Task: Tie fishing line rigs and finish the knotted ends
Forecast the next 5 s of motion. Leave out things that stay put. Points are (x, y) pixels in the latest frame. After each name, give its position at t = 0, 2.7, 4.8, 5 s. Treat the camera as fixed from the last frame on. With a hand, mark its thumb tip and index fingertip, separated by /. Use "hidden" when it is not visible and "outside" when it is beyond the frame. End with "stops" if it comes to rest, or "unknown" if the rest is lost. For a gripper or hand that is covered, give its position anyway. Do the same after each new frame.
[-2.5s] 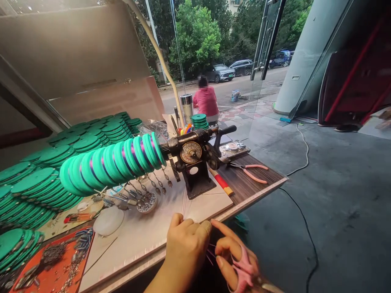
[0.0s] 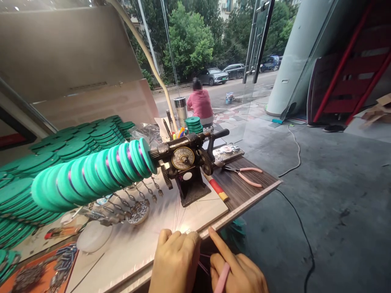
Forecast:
pink-handled scissors: (222, 278) (210, 279) (222, 211) (222, 211)
bundle of thin fishing lines: (202, 262) (170, 260) outside outside
left hand: (193, 237)/(196, 249) (182, 266)/(180, 276) unknown
right hand: (222, 258)/(214, 268) (211, 287)/(218, 290) outside outside

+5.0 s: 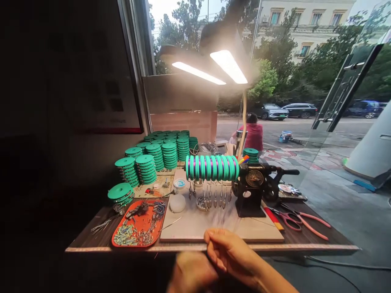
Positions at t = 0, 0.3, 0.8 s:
bundle of thin fishing lines: (208, 236) (210, 239) (216, 239)
left hand: (193, 241)/(191, 220) (206, 213)/(212, 212) (220, 216)/(233, 219)
right hand: (208, 229)/(207, 243) (210, 239)/(209, 253) (217, 244)/(215, 259)

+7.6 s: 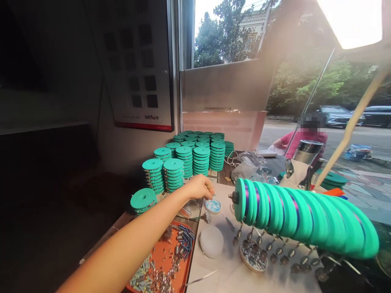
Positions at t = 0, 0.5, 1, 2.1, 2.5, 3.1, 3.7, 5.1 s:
bunch of small blue sleeves: hidden (229, 287) outside outside outside outside outside outside
left hand: (217, 192)/(216, 191) outside/(223, 258) outside outside outside outside outside outside

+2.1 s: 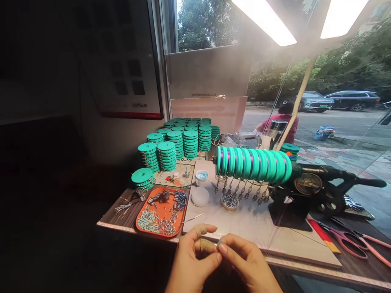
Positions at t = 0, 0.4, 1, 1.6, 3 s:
left hand: (224, 253)/(214, 229) (226, 256)/(223, 252) (228, 252)/(225, 260) (224, 251)/(224, 253) (225, 252)/(229, 269)
right hand: (219, 245)/(220, 256) (223, 241)/(222, 247) (220, 242)/(220, 250) (219, 243)/(218, 249) (219, 244)/(216, 252)

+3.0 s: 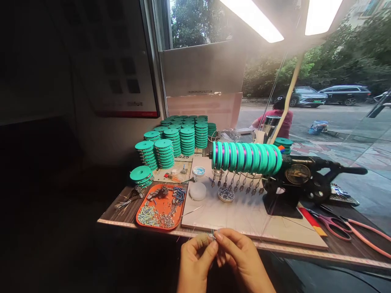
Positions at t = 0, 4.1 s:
bunch of small blue sleeves: (211, 236) outside
left hand: (221, 240)/(225, 256) outside
right hand: (215, 234)/(213, 242) outside

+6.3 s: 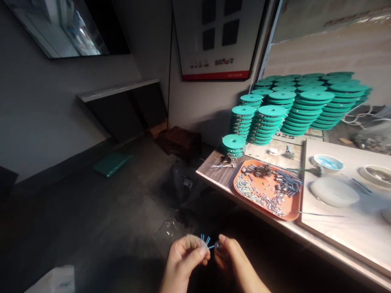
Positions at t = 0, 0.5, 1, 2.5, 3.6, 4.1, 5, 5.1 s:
bunch of small blue sleeves: (206, 242) (208, 244) (210, 248) (213, 261) (219, 274) (216, 262) (279, 271) (281, 267)
clear lighter with red top: (218, 247) (220, 245) (218, 248) (216, 253) (214, 255) (226, 239) (299, 240) (302, 235)
left hand: (207, 247)/(207, 255) (208, 249)/(208, 256) (209, 256)/(208, 262) (208, 266)/(207, 268) (211, 279)/(213, 283) (214, 270)/(212, 273) (262, 263)/(284, 265) (267, 258)/(284, 260)
right hand: (217, 233)/(220, 259) (218, 231)/(222, 253) (217, 241)/(223, 261) (219, 238)/(221, 267) (217, 239)/(218, 266) (227, 224)/(219, 257) (282, 264)/(286, 279) (282, 260)/(288, 276)

